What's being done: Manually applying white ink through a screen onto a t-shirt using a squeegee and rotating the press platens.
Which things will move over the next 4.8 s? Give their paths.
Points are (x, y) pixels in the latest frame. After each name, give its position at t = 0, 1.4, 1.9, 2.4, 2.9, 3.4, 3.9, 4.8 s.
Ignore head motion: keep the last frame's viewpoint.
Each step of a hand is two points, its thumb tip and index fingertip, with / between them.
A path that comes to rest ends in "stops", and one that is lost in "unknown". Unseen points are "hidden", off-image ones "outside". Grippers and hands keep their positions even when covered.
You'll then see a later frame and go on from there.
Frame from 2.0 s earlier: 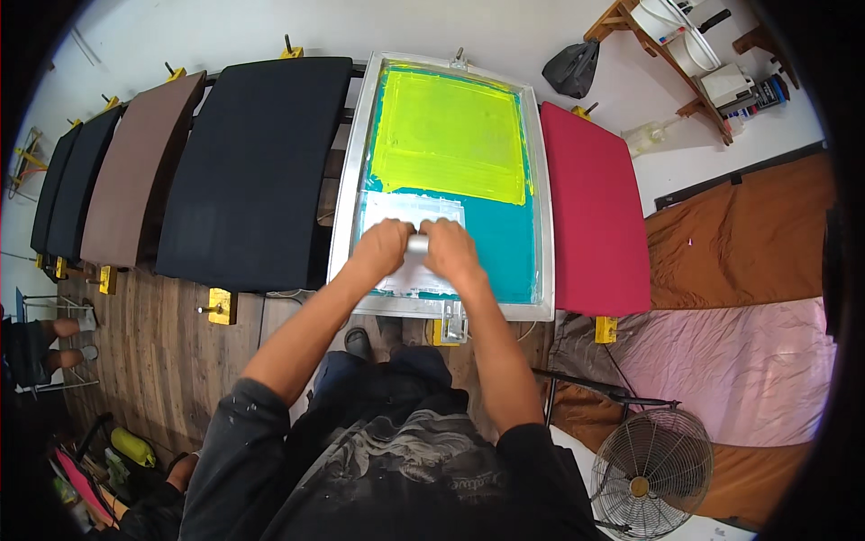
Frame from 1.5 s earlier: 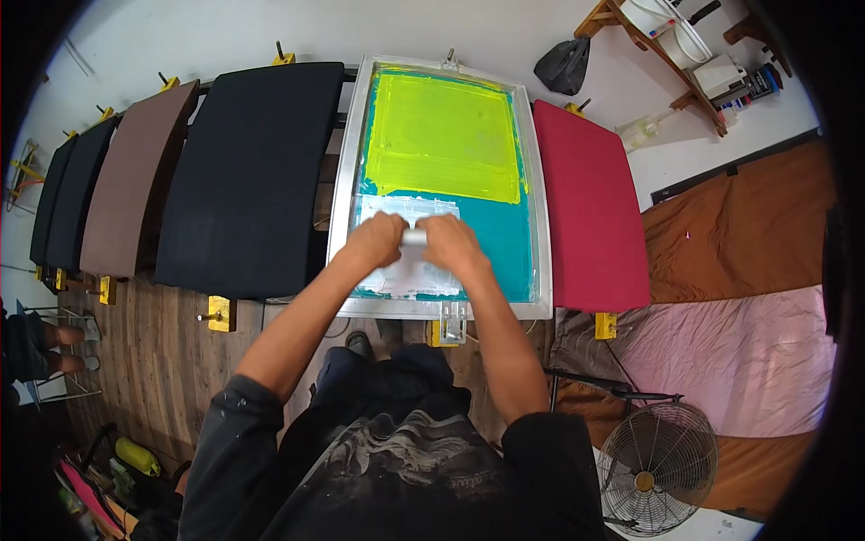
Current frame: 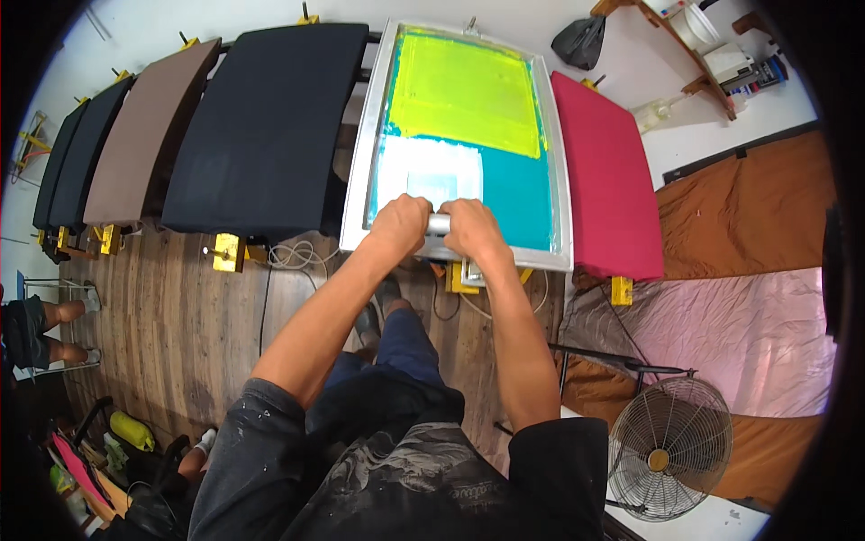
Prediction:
metal-handled squeegee: (438, 225) (437, 164) (438, 167) (440, 196) (426, 240) (435, 243) stops
left hand: (412, 226)/(418, 221) (411, 167)/(423, 163) (414, 172)/(422, 166) (413, 200)/(423, 191) (416, 269)/(424, 224) (423, 252)/(402, 204) (352, 191)/(354, 216) (341, 187)/(349, 208)
right hand: (454, 232)/(444, 219) (457, 175)/(445, 162) (457, 179)/(445, 168) (459, 210)/(445, 198) (443, 268)/(437, 225) (499, 262)/(505, 226) (570, 233)/(562, 250) (582, 229)/(563, 241)

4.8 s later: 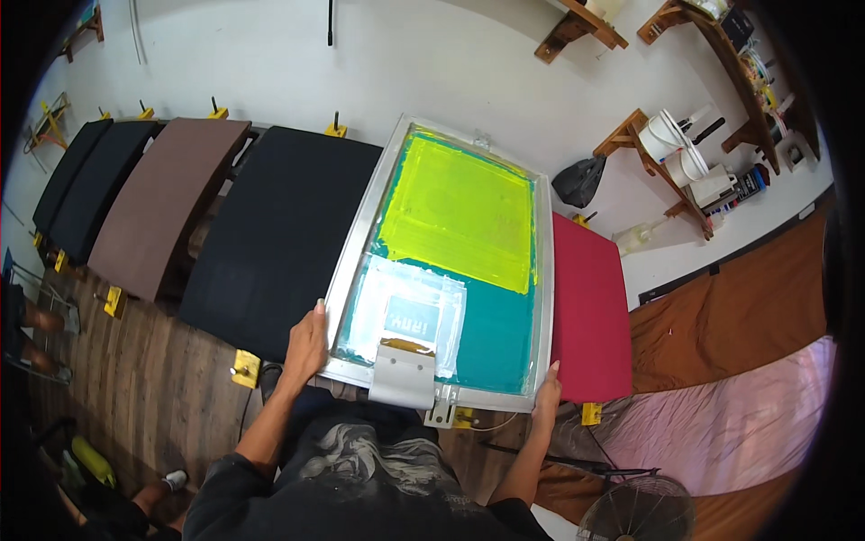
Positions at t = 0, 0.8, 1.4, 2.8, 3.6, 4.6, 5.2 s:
metal-handled squeegee: (404, 375) (404, 375) (404, 375) (404, 375) (411, 372) (412, 333) (402, 293)
left hand: (318, 304)/(324, 323) (322, 315)/(315, 339) (320, 315)/(315, 335) (316, 314)/(311, 326) (395, 401)/(415, 359) (397, 332)/(411, 317) (385, 298)/(396, 289)
right hand: (559, 361)/(539, 370) (540, 344)/(521, 358) (537, 342)/(520, 347) (520, 348)/(504, 354) (423, 401)/(422, 362) (426, 339)/(423, 319) (423, 305)/(416, 289)

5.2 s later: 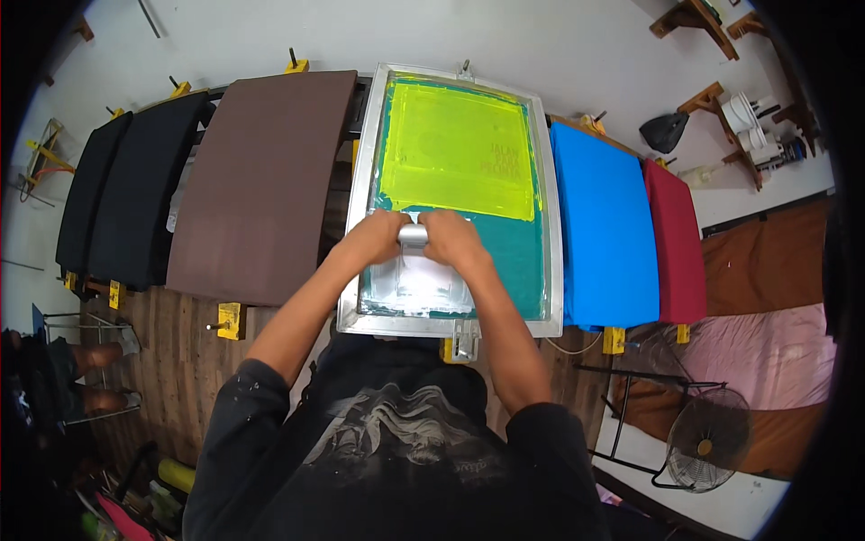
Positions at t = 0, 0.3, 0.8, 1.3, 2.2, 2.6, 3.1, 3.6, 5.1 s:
metal-handled squeegee: (412, 237) (413, 279) (446, 234) (442, 307) (424, 315) (430, 234) (424, 253) (417, 233) (426, 287)
left hand: (392, 243)/(405, 233) (394, 282)/(404, 268) (425, 244)/(432, 237) (416, 310)/(431, 292) (403, 323)/(416, 302) (404, 240)/(417, 230) (405, 255)/(420, 243) (398, 240)/(409, 233) (407, 287)/(422, 269)
right hand: (433, 246)/(426, 230) (433, 280)/(424, 266) (464, 245)/(454, 233) (458, 310)/(449, 294) (443, 321)/(432, 299) (449, 244)/(438, 229) (442, 256)/(437, 243) (438, 243)/(430, 233) (443, 292)/(434, 271)

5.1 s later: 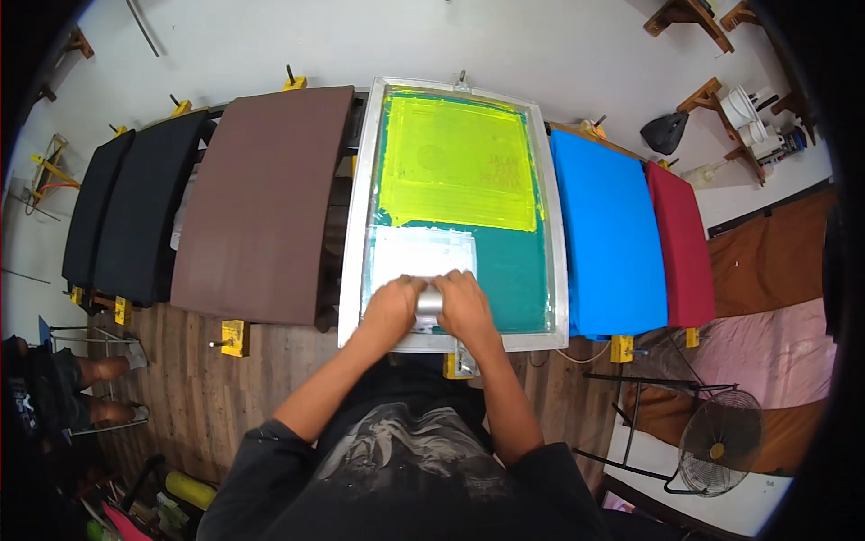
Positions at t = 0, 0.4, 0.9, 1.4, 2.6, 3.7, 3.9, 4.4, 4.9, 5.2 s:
metal-handled squeegee: (428, 302) (427, 291) (430, 256) (430, 327) (423, 296) (433, 321) (433, 273) (434, 322) (432, 319) (436, 283)
left hand: (409, 302)/(423, 283) (405, 297)/(420, 285) (405, 262)/(418, 251) (406, 331)/(424, 309) (402, 305)/(416, 291) (407, 333)/(420, 321) (411, 275)/(419, 271) (409, 331)/(420, 320) (413, 322)/(424, 307) (408, 291)/(421, 282)
right hand: (446, 306)/(436, 285) (447, 293)/(436, 283) (449, 263)/(439, 251) (450, 334)/(436, 308) (442, 301)/(430, 285) (449, 330)/(434, 312) (449, 280)/(436, 263) (450, 332)/(434, 311) (450, 330)/(434, 304) (450, 290)/(437, 274)

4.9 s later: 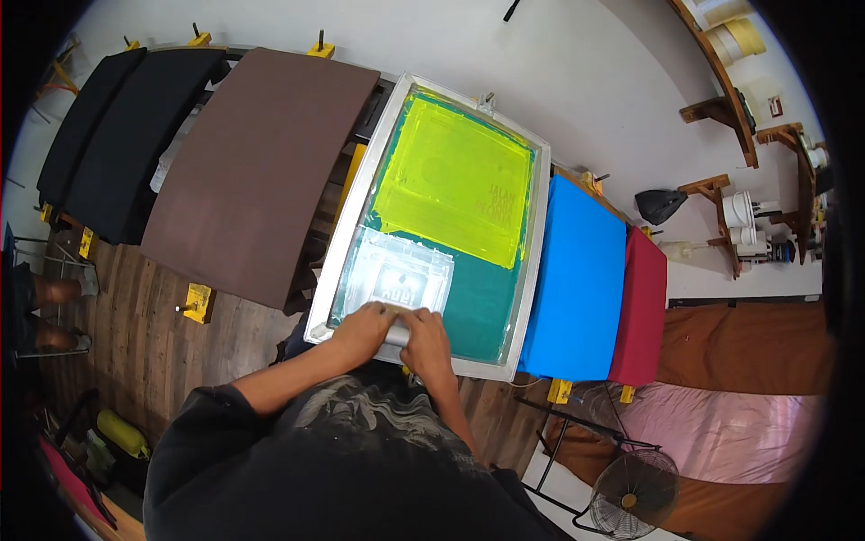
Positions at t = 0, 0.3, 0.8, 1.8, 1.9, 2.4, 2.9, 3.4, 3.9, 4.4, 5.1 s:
metal-handled squeegee: (397, 329) (409, 296) (397, 337) (407, 284) (402, 306) (423, 278) (416, 325) (394, 278) (407, 286) (400, 333) (402, 338)
left hand: (379, 327)/(392, 316) (381, 297)/(395, 291) (374, 337)/(387, 329) (385, 283)/(398, 273) (380, 309)/(397, 290) (400, 280)/(406, 272) (391, 323)/(399, 312) (370, 281)/(382, 272) (386, 288)/(399, 282) (374, 337)/(389, 321) (379, 339)/(394, 324)
right hand: (411, 343)/(402, 315) (420, 306)/(412, 288) (411, 349)/(399, 326) (422, 290)/(413, 272) (418, 313)/(411, 291) (440, 287)/(429, 268) (425, 333)/(418, 316) (409, 287)/(405, 272) (424, 296)/(418, 282) (414, 348)/(405, 319) (414, 348)/(406, 322)

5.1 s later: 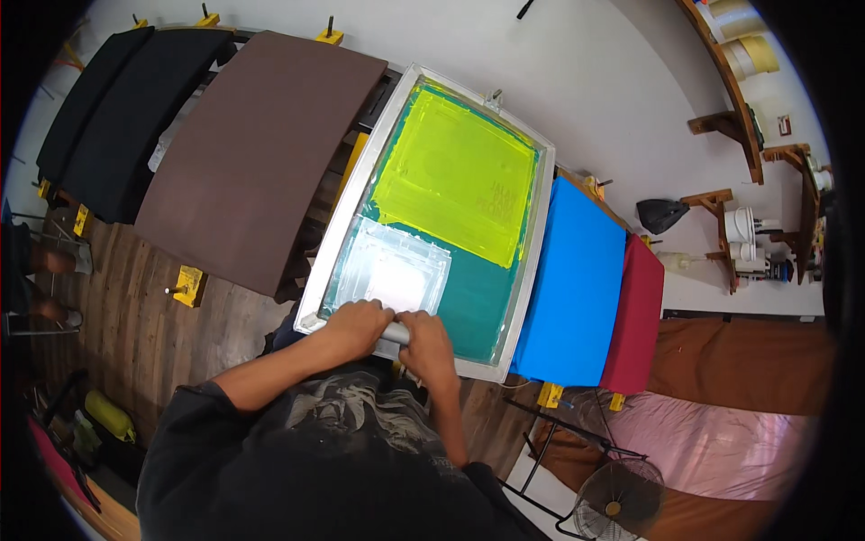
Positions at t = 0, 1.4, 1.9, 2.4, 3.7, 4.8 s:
metal-handled squeegee: (395, 331) (388, 335) (400, 289) (404, 281) (387, 330) (394, 305)
left hand: (372, 331)/(388, 316) (364, 341)/(381, 319) (373, 293)/(395, 273) (379, 284)/(396, 269) (361, 336)/(377, 318) (371, 302)/(386, 289)
right hand: (407, 342)/(401, 315) (405, 346)/(397, 319) (415, 301)/(407, 275) (421, 290)/(412, 273) (403, 340)/(393, 321) (408, 316)/(404, 290)

